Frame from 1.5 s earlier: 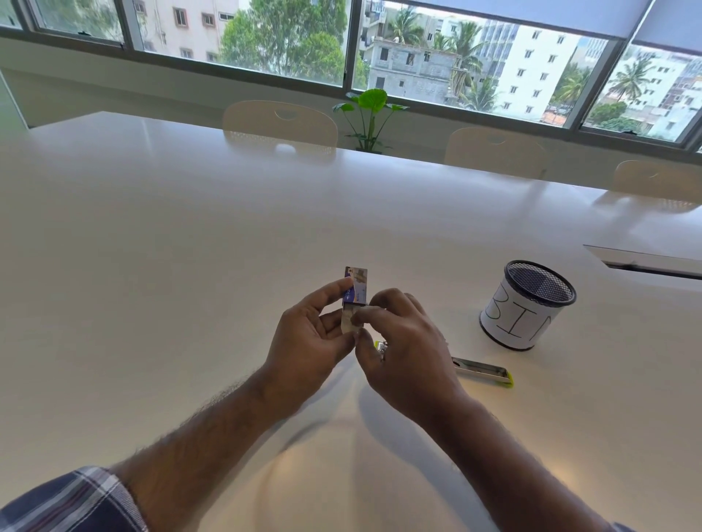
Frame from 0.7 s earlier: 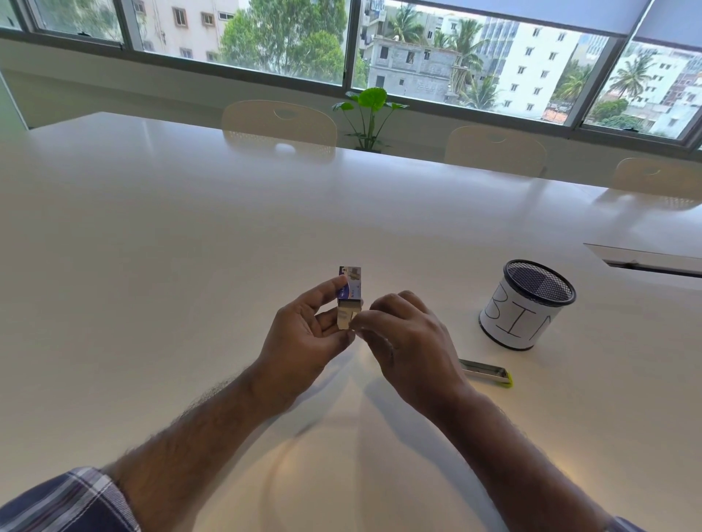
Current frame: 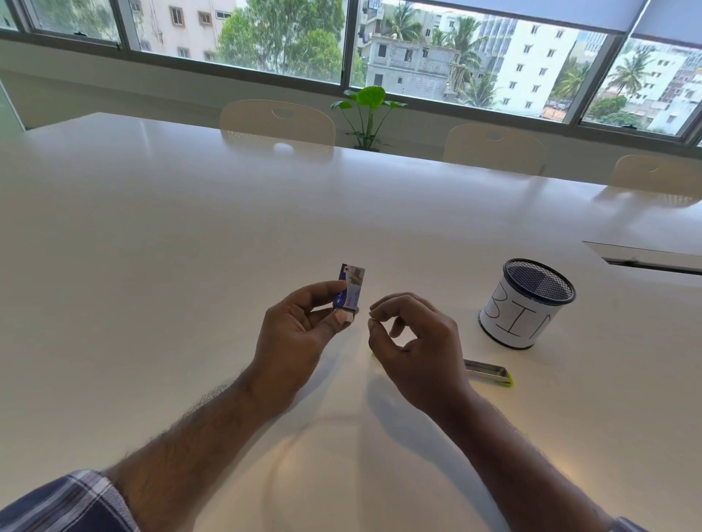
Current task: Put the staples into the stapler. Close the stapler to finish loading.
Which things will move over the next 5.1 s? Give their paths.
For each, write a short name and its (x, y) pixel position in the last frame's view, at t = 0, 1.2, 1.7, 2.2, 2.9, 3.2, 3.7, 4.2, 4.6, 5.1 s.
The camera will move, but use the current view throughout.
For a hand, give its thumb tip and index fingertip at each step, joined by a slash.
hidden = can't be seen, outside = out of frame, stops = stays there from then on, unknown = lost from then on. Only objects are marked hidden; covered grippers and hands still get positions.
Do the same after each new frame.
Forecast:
small blue staple box: (350, 287) (312, 286) (285, 289) stops
metal stapler with yellow-green tips: (473, 369) (473, 369) (473, 369) (473, 369) (400, 351) stops
strip of staples: (371, 315) hidden (421, 314) (415, 332) (407, 349) stops
left hand: (346, 316)/(345, 285) (314, 294)/(297, 268) (279, 289)/(277, 282) (396, 359)/(393, 315) (392, 350)/(398, 338) stops
right hand: (374, 325)/(376, 325) (435, 282)/(432, 268) (419, 321)/(414, 307) (409, 335)/(404, 328) (410, 358)/(407, 352) (414, 361)/(409, 355) (418, 350)/(410, 348) (417, 347)/(401, 349) (423, 354)/(418, 350) (420, 350)/(409, 342)

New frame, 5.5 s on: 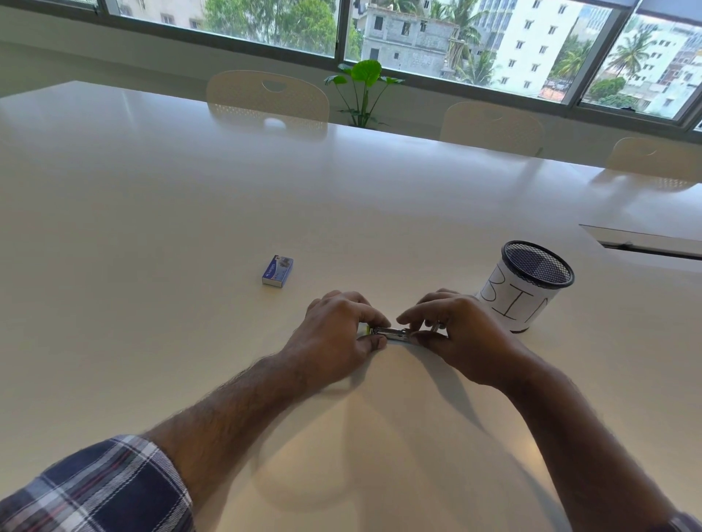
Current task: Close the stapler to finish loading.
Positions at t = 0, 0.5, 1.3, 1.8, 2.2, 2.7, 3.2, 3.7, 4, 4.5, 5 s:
metal stapler with yellow-green tips: (400, 335) (400, 334) (398, 335) (405, 336) (404, 337) (409, 341) (407, 340) (416, 340) (397, 338) (396, 338) (419, 341)
right hand: (411, 335)/(397, 322) (406, 339)/(402, 332) (402, 342)/(403, 338) (414, 341)/(417, 341) (410, 343)/(406, 346) (397, 348)/(388, 336) (395, 344)/(392, 339) (433, 323)/(434, 317) (403, 334)/(403, 332) (403, 342)/(390, 334) (420, 352)/(408, 314)

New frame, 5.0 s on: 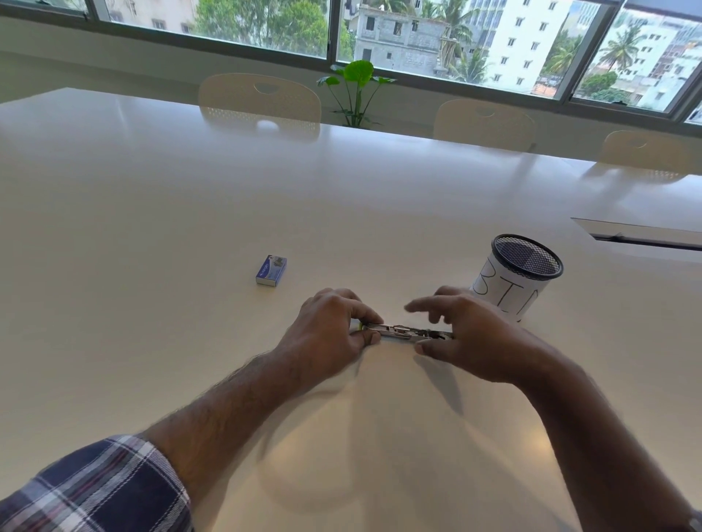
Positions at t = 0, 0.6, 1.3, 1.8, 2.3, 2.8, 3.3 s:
metal stapler with yellow-green tips: (409, 333) (414, 337) (401, 318) (387, 325) (392, 341) (400, 360) (416, 369)
left hand: (381, 331)/(385, 319) (378, 330)/(383, 321) (376, 316)/(376, 291) (385, 339)/(384, 302) (390, 361)/(386, 325) (400, 375)/(398, 345) (416, 389)/(411, 348)
right hand: (412, 346)/(401, 309) (447, 341)/(448, 319) (388, 332)/(390, 295) (387, 336)/(379, 303) (388, 358)/(384, 330) (400, 374)/(394, 351) (419, 384)/(412, 367)

